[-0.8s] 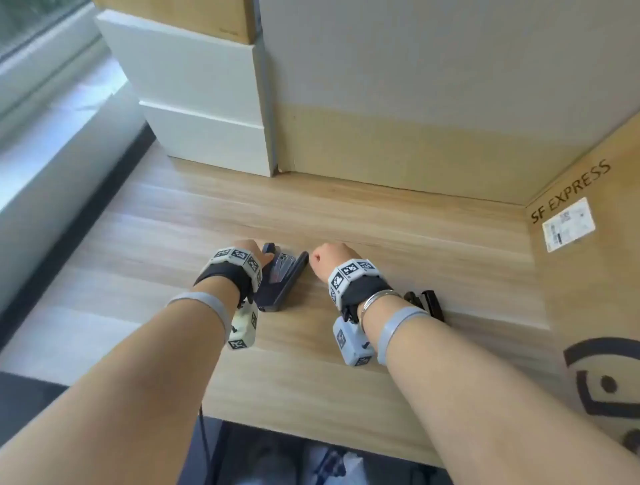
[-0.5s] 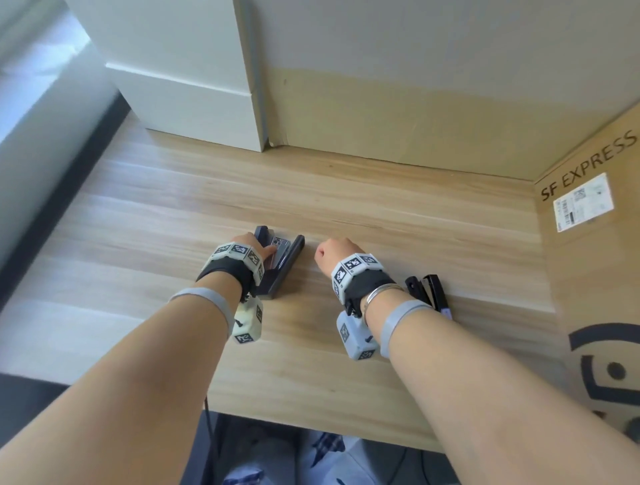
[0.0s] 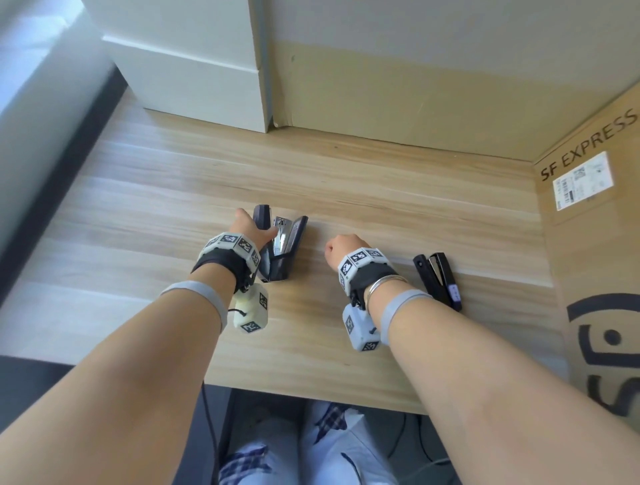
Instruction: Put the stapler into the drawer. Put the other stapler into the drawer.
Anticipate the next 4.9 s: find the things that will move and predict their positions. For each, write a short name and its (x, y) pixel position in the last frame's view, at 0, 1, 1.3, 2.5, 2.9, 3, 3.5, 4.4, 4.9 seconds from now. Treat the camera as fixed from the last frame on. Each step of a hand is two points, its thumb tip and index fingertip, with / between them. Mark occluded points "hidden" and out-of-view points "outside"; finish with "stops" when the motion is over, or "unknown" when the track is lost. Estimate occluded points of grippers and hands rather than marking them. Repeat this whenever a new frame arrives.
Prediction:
large dark gray stapler: (280, 244) (108, 314) (57, 379) (149, 380) (145, 382) (141, 384) hidden hidden hidden
small black stapler: (438, 281) (438, 281) (438, 281) (438, 281) (438, 281) (438, 281) (438, 281) (429, 270) (335, 276)
left hand: (277, 227)/(252, 225) (79, 325)/(55, 307) (11, 410)/outside (136, 398)/(117, 389) (132, 404)/(110, 392) (120, 403)/(105, 392) (141, 339)/(142, 340) (282, 283)/(278, 279) (247, 298)/(246, 297)
right hand: (335, 250)/(332, 261) (218, 295)/(214, 284) (175, 311)/(165, 285) (161, 318)/(156, 285) (161, 319)/(157, 286) (159, 320)/(156, 287) (212, 309)/(208, 300) (427, 294)/(448, 254) (327, 298)/(347, 264)

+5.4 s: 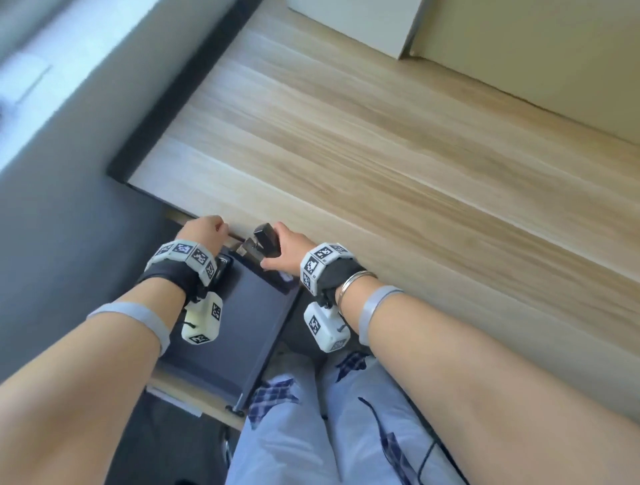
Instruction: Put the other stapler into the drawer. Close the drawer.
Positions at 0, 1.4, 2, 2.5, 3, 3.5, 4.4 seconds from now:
small black stapler: (265, 252) (237, 294) (206, 301) (206, 301) (206, 301) (206, 301) hidden
gray drawer with wooden front: (228, 325) (228, 325) (228, 325) (228, 325) (219, 314) (236, 288) (258, 264)
left hand: (222, 224)/(220, 237) (189, 295)/(193, 300) (157, 328)/(156, 331) (152, 395)/(150, 381) (168, 395)/(169, 393) (198, 319)/(191, 330) (251, 249)/(237, 260)
right hand: (261, 264)/(272, 236) (240, 297)/(265, 292) (218, 273)/(214, 272) (257, 213)/(249, 191) (265, 221)/(264, 191) (273, 224)/(278, 188) (275, 222)/(282, 185)

